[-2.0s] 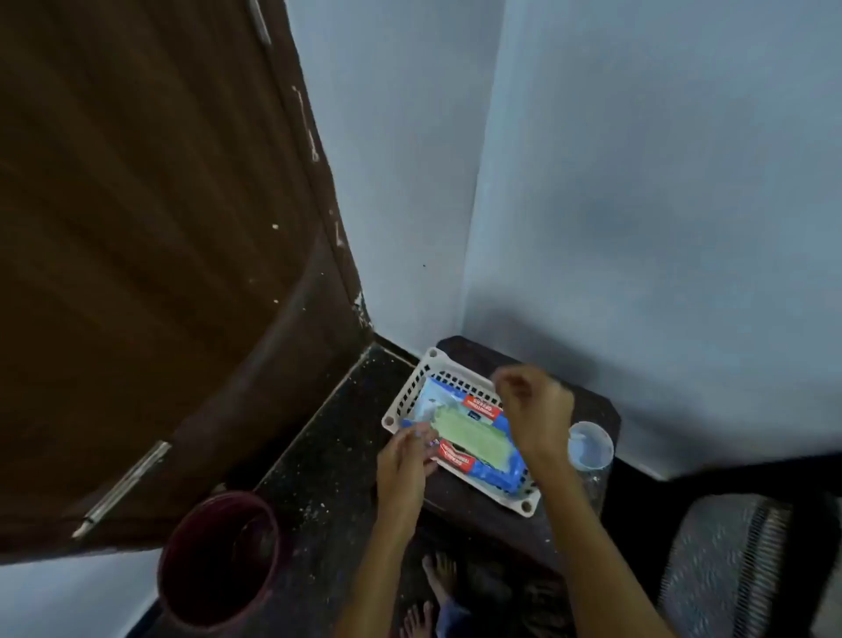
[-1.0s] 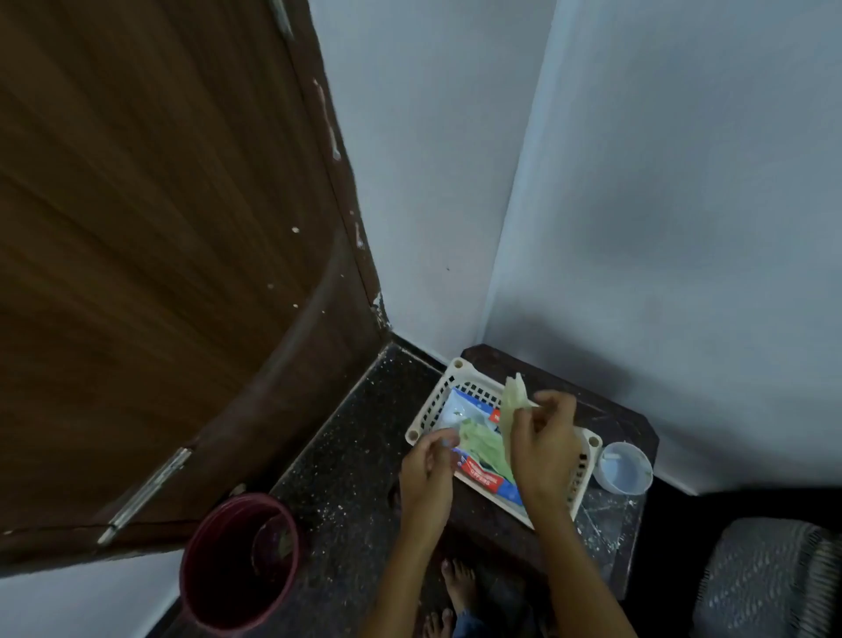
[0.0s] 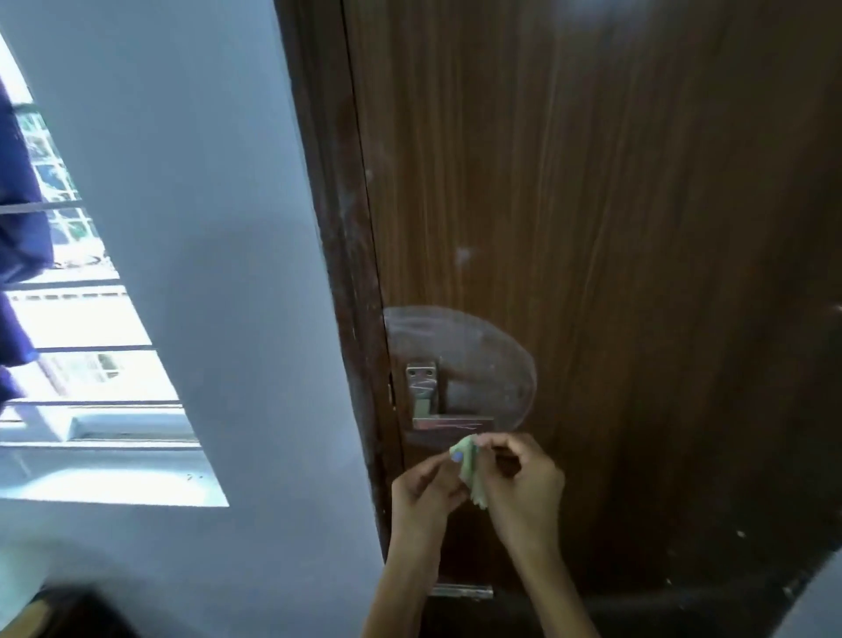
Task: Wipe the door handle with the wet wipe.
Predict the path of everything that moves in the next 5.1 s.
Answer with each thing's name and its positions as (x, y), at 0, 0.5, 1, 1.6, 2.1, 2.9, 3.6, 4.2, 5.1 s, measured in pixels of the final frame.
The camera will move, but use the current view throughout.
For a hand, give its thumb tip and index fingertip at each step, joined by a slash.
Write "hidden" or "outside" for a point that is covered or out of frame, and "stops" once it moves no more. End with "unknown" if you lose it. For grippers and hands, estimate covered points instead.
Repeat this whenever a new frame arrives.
light green wet wipe: (470, 467) (484, 427) (460, 425) (466, 423) (428, 416) (425, 416) (405, 415) (406, 415) (441, 434)
left hand: (458, 458)/(481, 457) (417, 437)/(440, 443) (398, 420)/(439, 432) (381, 427)/(432, 433) (395, 419)/(434, 432) (401, 419)/(429, 426) (384, 425)/(414, 423) (380, 418)/(411, 417) (387, 409)/(419, 413)
right hand: (476, 448)/(471, 443) (492, 438)/(503, 419) (462, 436)/(467, 416) (466, 436)/(471, 417) (427, 432)/(433, 415) (427, 432)/(432, 416) (406, 425)/(405, 417) (401, 406)/(402, 406) (429, 442)/(444, 425)

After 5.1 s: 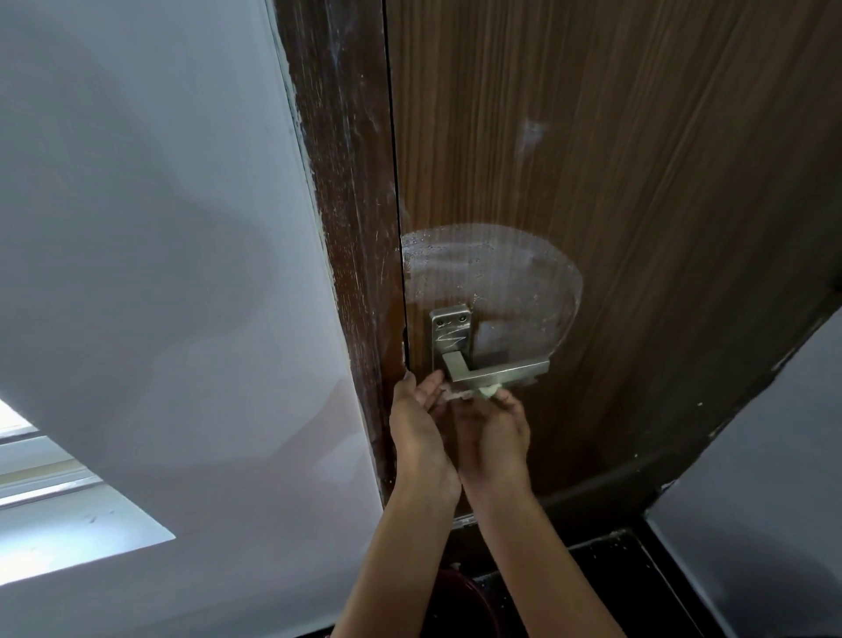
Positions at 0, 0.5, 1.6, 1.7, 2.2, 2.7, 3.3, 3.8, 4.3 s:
light green wet wipe: (488, 391) (498, 390) (505, 366) (473, 361) (462, 372) (500, 372) (475, 367) (503, 362) (468, 327)
left hand: (413, 375)/(454, 371) (411, 379)/(451, 370) (431, 370)/(461, 374) (431, 369)/(471, 374) (434, 363)/(471, 368) (429, 360)/(472, 373) (426, 359)/(469, 376) (430, 370)/(464, 376) (436, 384)/(453, 389)
right hand: (468, 403)/(480, 377) (500, 387)/(494, 366) (508, 383)/(506, 356) (476, 380)/(476, 357) (466, 387)/(463, 375) (498, 390)/(499, 373) (476, 388)/(475, 365) (503, 377)/(504, 358) (480, 339)/(475, 314)

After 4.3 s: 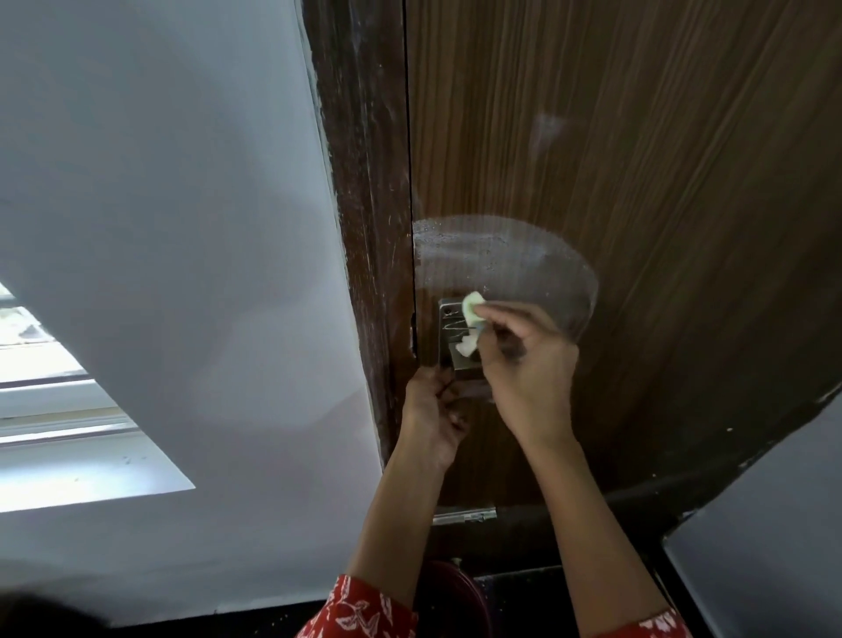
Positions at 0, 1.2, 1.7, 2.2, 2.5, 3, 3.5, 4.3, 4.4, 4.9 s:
light green wet wipe: (472, 317) (447, 324) (454, 320) (463, 324) (463, 322) (443, 335) (448, 346) (456, 369) (455, 368) (456, 317)
left hand: (441, 372)/(456, 378) (438, 371)/(465, 367) (431, 379)/(450, 378) (433, 378)/(455, 370) (434, 373)/(455, 369) (434, 378)/(456, 380) (434, 379)/(455, 377) (439, 385)/(452, 385) (435, 383)/(455, 385) (427, 382)/(458, 376)
right hand: (482, 330)/(480, 305) (449, 351)/(447, 323) (453, 346)/(456, 316) (468, 338)/(466, 316) (470, 337)/(469, 314) (453, 345)/(445, 324) (464, 339)/(486, 266) (448, 351)/(499, 218) (448, 352)/(497, 226) (462, 328)/(455, 301)

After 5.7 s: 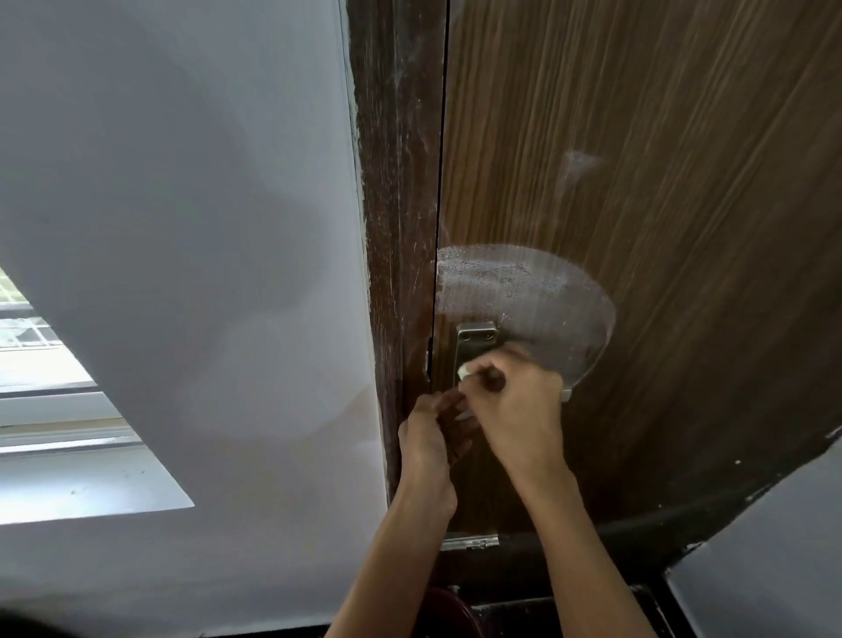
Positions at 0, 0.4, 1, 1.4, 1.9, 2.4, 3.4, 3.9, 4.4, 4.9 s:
light green wet wipe: (464, 374) (500, 385) (511, 406) (499, 408) (529, 417) (487, 422) (513, 391) (505, 386) (529, 393) (511, 418)
left hand: (441, 402)/(472, 415) (443, 390)/(473, 381) (450, 385)/(480, 381) (455, 385)/(484, 389) (449, 385)/(495, 383) (453, 386)/(486, 407) (437, 397)/(456, 378) (425, 394)/(456, 385) (452, 388)/(485, 395) (439, 384)/(464, 377)
right hand: (467, 375)/(462, 364) (502, 385)/(501, 376) (503, 420)/(516, 400) (507, 409)/(495, 392) (530, 407)/(528, 389) (483, 418)/(479, 399) (509, 417)/(512, 387) (510, 405)/(511, 382) (527, 408)/(530, 394) (512, 409)/(509, 398)

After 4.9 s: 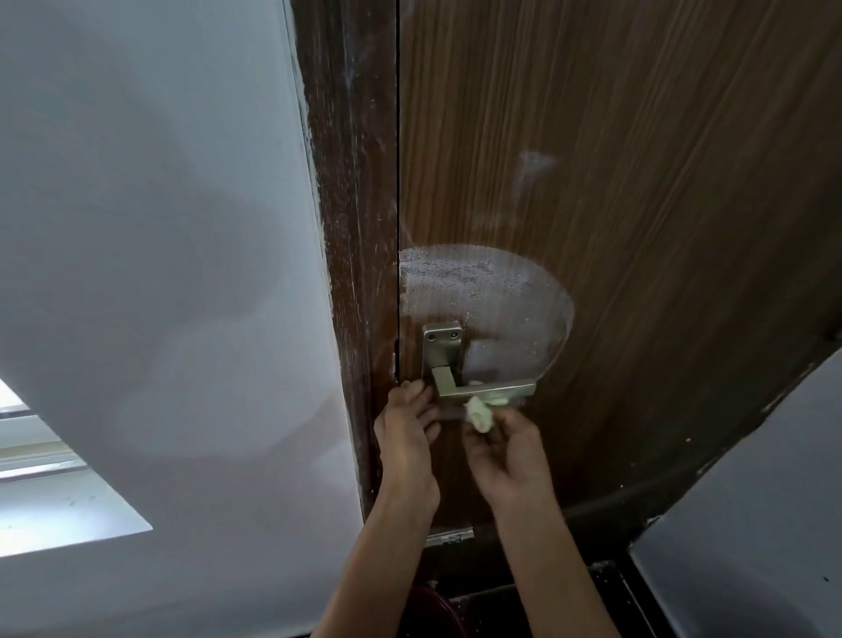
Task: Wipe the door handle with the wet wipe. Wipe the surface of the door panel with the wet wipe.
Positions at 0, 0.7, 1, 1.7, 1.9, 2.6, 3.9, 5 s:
light green wet wipe: (479, 414) (463, 427) (503, 390) (482, 395) (475, 401) (460, 387) (463, 220) (431, 244)
left hand: (407, 385)/(431, 377) (417, 381)/(442, 378) (416, 385)/(445, 383) (420, 393)/(451, 393) (419, 396)/(450, 395) (426, 394)/(461, 395) (353, 179)/(302, 109) (336, 191)/(301, 115)
right hand: (480, 406)/(476, 395) (457, 410)/(450, 398) (509, 379)/(516, 358) (477, 417)/(476, 396) (477, 431)/(470, 404) (463, 422)/(457, 393) (463, 251)/(464, 221) (432, 290)/(429, 253)

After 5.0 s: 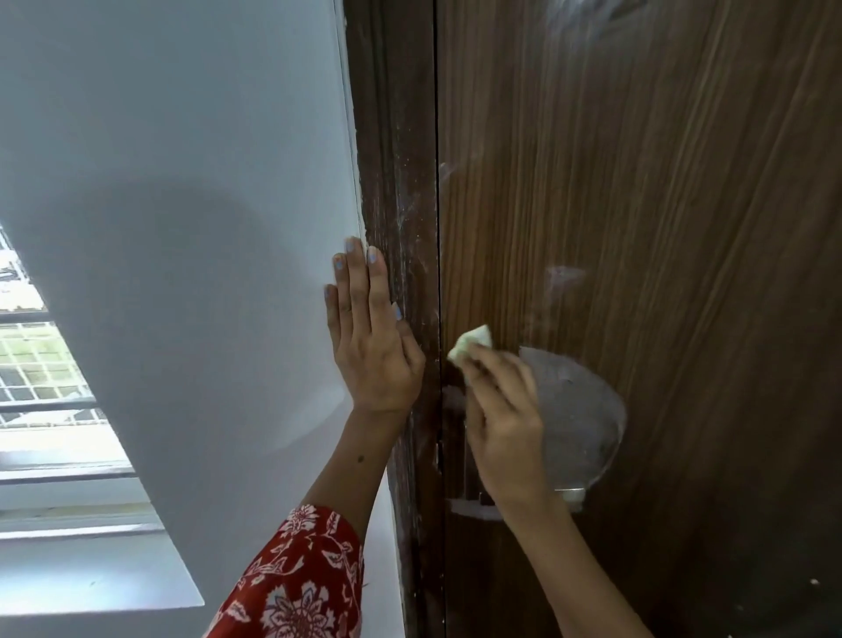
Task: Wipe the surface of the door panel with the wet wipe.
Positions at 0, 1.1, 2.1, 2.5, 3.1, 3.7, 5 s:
light green wet wipe: (470, 345) (457, 397) (471, 405) (508, 404) (515, 371) (516, 356) (519, 406)
right hand: (470, 386)/(468, 352) (454, 424)/(456, 404) (478, 438)/(469, 417) (511, 430)/(505, 410) (518, 398)/(520, 375) (515, 382)/(515, 359) (524, 436)/(521, 415)

